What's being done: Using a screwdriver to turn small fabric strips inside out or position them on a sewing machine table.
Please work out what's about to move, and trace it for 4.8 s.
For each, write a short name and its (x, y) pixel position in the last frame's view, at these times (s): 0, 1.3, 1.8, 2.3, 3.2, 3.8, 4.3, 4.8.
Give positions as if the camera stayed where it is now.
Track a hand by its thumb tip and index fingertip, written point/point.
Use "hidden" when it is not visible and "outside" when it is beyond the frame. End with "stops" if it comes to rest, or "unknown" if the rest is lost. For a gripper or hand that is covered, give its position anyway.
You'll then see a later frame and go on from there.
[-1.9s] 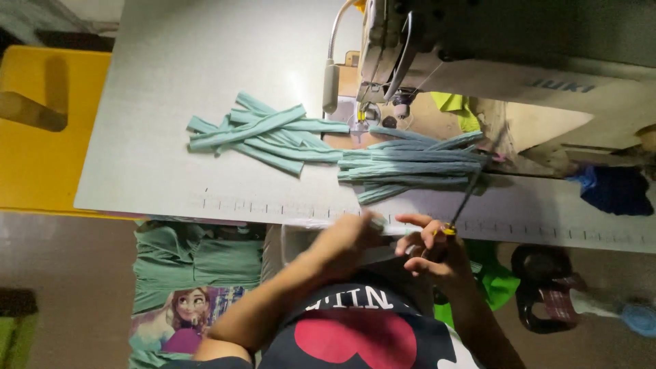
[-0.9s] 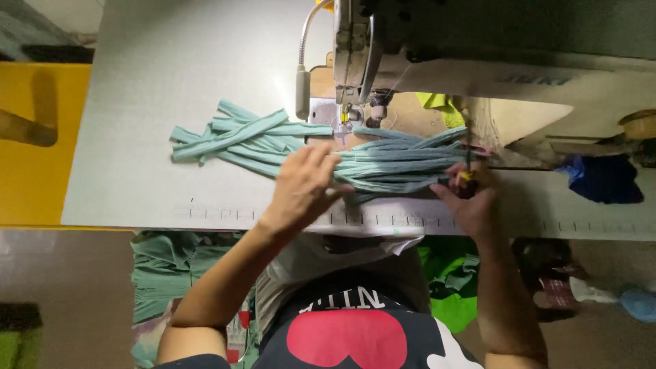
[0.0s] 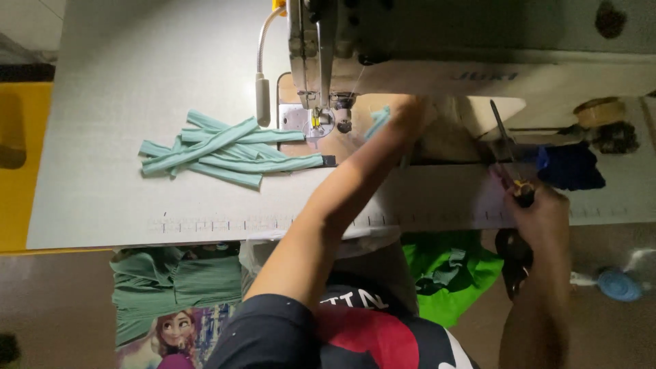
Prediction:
screwdriver with black and yellow handle: (512, 164) hidden hidden hidden hidden hidden (394, 207) (367, 201)
bundle of mint fabric strips: (381, 121) (425, 133) stops
mint fabric strip: (201, 148) (201, 148) (201, 148) (203, 150) (259, 173) (262, 175) (251, 232) (262, 208)
left hand: (431, 107)/(420, 88) (230, 134)/(228, 136) (234, 145)/(228, 139) (231, 142)/(228, 140) (268, 174)/(258, 169) (264, 183)/(260, 163) (262, 211)/(267, 199) (268, 206)/(270, 186)

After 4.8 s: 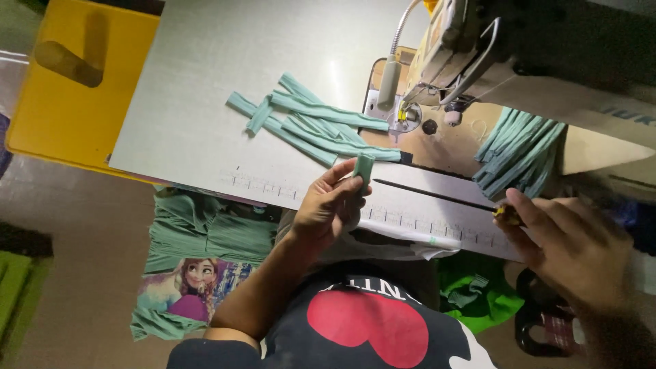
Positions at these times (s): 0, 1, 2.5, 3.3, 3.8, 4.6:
screwdriver with black and yellow handle: (466, 204) (474, 214) (492, 200) (482, 214) (469, 218) (379, 200)
mint fabric strip: (360, 182) (368, 190) (369, 188) (372, 206) (364, 205) (349, 143)
left hand: (359, 182)/(361, 163) (369, 190)/(364, 170) (385, 178)/(395, 164) (396, 202)/(396, 201) (390, 209)/(397, 204) (337, 134)/(358, 148)
right hand: (502, 221)/(510, 189) (517, 243)/(517, 196) (541, 228)/(544, 183) (529, 245)/(517, 201) (495, 239)/(491, 203) (398, 230)/(391, 212)

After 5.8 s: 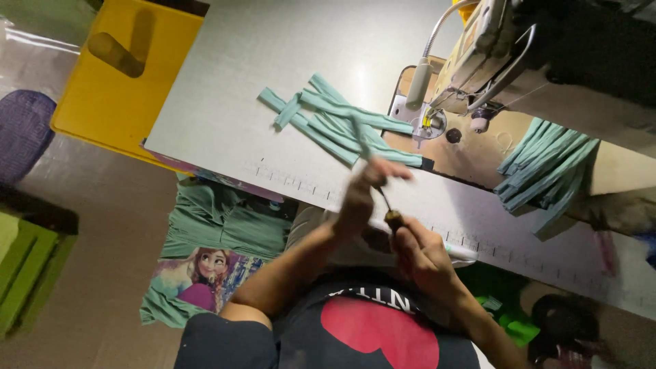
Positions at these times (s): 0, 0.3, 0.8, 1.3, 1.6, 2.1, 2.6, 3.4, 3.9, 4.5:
screwdriver with black and yellow handle: (385, 199) (394, 202) (385, 204) (391, 168) (394, 155) (514, 194) outside (562, 206) (504, 213) (486, 206)
mint fabric strip: (366, 152) (377, 164) (372, 173) (390, 163) (396, 162) (421, 212) outside (555, 171) stops
mint fabric strip: (290, 108) (290, 108) (290, 108) (290, 108) (290, 108) (290, 108) (290, 108) (289, 101) (290, 116) (376, 182)
left hand: (376, 167)/(391, 182) (380, 168)/(397, 179) (359, 160)/(379, 171) (371, 152)/(400, 167) (389, 161)/(418, 158) (405, 217)/(406, 219) (377, 227)/(367, 216) (296, 107)/(282, 112) (284, 133)/(309, 99) (377, 167)/(382, 150)
right hand: (400, 226)/(389, 240) (413, 230)/(392, 235) (409, 230)/(386, 243) (403, 210)/(392, 200) (407, 205)/(392, 204) (417, 231)/(448, 228) (584, 289)/(651, 303) (542, 230)/(572, 230) (515, 233)/(525, 222) (511, 243)/(525, 202)

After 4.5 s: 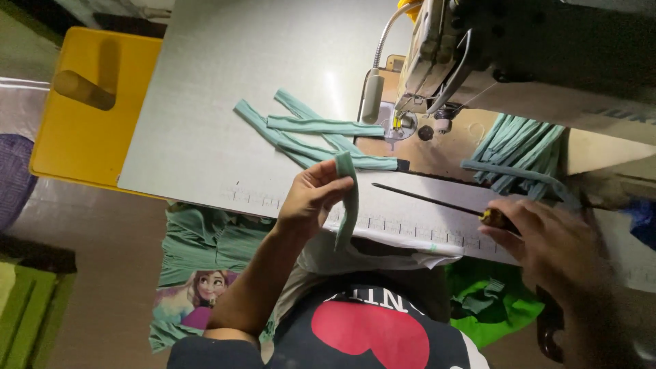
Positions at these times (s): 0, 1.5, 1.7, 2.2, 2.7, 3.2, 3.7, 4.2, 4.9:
screwdriver with black and yellow handle: (461, 209) (480, 187) (487, 184) (485, 189) (485, 192) (485, 202) (491, 199) (483, 200) (475, 222)
mint fabric strip: (348, 199) (362, 201) (363, 202) (365, 204) (364, 206) (364, 218) (363, 208) (369, 219) (375, 228)
left hand: (348, 184)/(351, 165) (362, 189)/(363, 165) (362, 188)/(363, 166) (364, 192)/(367, 167) (364, 194)/(367, 171) (386, 210)/(393, 200) (375, 204)/(384, 197) (388, 214)/(401, 203) (375, 224)/(386, 222)
right hand: (489, 243)/(497, 201) (526, 198)/(532, 164) (536, 196)/(539, 160) (540, 200)/(537, 163) (539, 208)/(539, 169) (517, 223)/(529, 183) (530, 221)/(538, 179) (515, 215)/(526, 183) (507, 238)/(510, 207)

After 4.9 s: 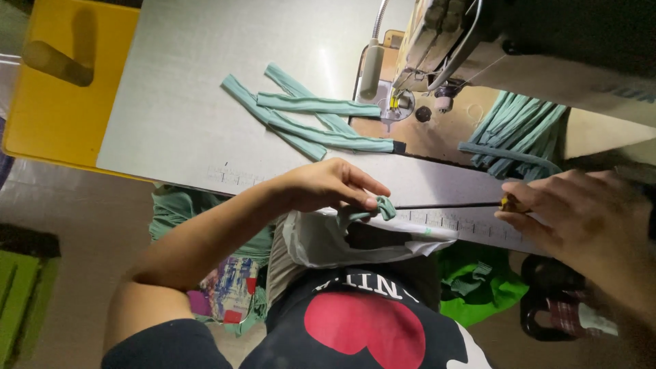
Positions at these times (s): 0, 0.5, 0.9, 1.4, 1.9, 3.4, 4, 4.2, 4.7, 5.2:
screwdriver with black and yellow handle: (474, 205) (476, 209) (464, 215) (429, 219) (368, 205) (375, 209) (377, 201) (377, 197) (372, 216) (373, 208)
mint fabric strip: (371, 210) (375, 212) (356, 219) (336, 210) (298, 152) (361, 172) (361, 167) (361, 172) (352, 195) (349, 184)
left hand: (371, 206)/(383, 204) (376, 212)/(392, 203) (393, 209)/(402, 214) (364, 205)/(378, 200) (294, 140)/(322, 153) (355, 172)/(382, 188) (365, 187)/(393, 192) (379, 202)/(400, 204) (334, 173)/(363, 187) (347, 177)/(380, 162)
right hand: (506, 221)/(510, 189) (508, 226)/(513, 194) (489, 229)/(491, 203) (451, 237)/(462, 207) (397, 244)/(395, 208) (390, 238)/(368, 238) (399, 230)/(375, 232) (399, 229)/(383, 215) (389, 255)/(372, 256) (387, 246)/(381, 223)

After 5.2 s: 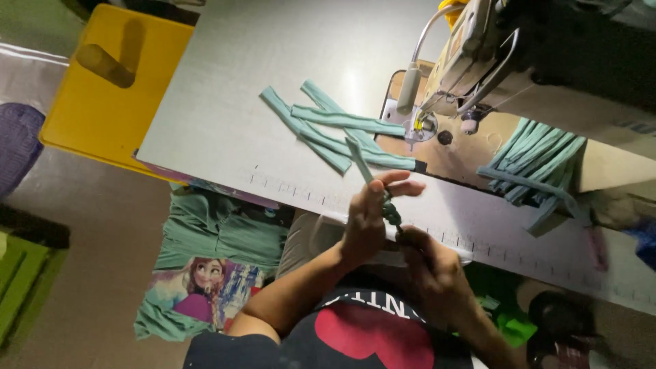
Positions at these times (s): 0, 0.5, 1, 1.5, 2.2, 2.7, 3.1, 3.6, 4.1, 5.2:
screwdriver with black and yellow handle: (394, 218) (405, 211) (490, 229) (622, 304) outside (553, 289) (467, 226) (497, 208) (494, 210) (499, 212)
mint fabric strip: (377, 190) (397, 195) (453, 256) (566, 286) (599, 191) hidden hidden hidden hidden hidden
mint fabric strip: (347, 121) (347, 121) (347, 121) (347, 121) (347, 121) (345, 120) (365, 107) (381, 196) (380, 196) (388, 200)
left hand: (377, 182)/(408, 172) (389, 187)/(420, 182) (343, 227)/(359, 200) (405, 251)/(399, 236) (580, 182)/(591, 182) (408, 136)/(417, 138) (372, 116)/(368, 106) (379, 188)/(387, 193) (385, 192)/(388, 190) (394, 194)/(399, 201)
right hand: (405, 255)/(400, 233) (421, 251)/(398, 257) (432, 268)/(452, 257) (605, 306)/(592, 306) (599, 307)/(636, 325) (522, 284)/(535, 291) (484, 248)/(492, 228) (523, 230)/(543, 199) (523, 237)/(538, 191) (538, 251)/(549, 196)

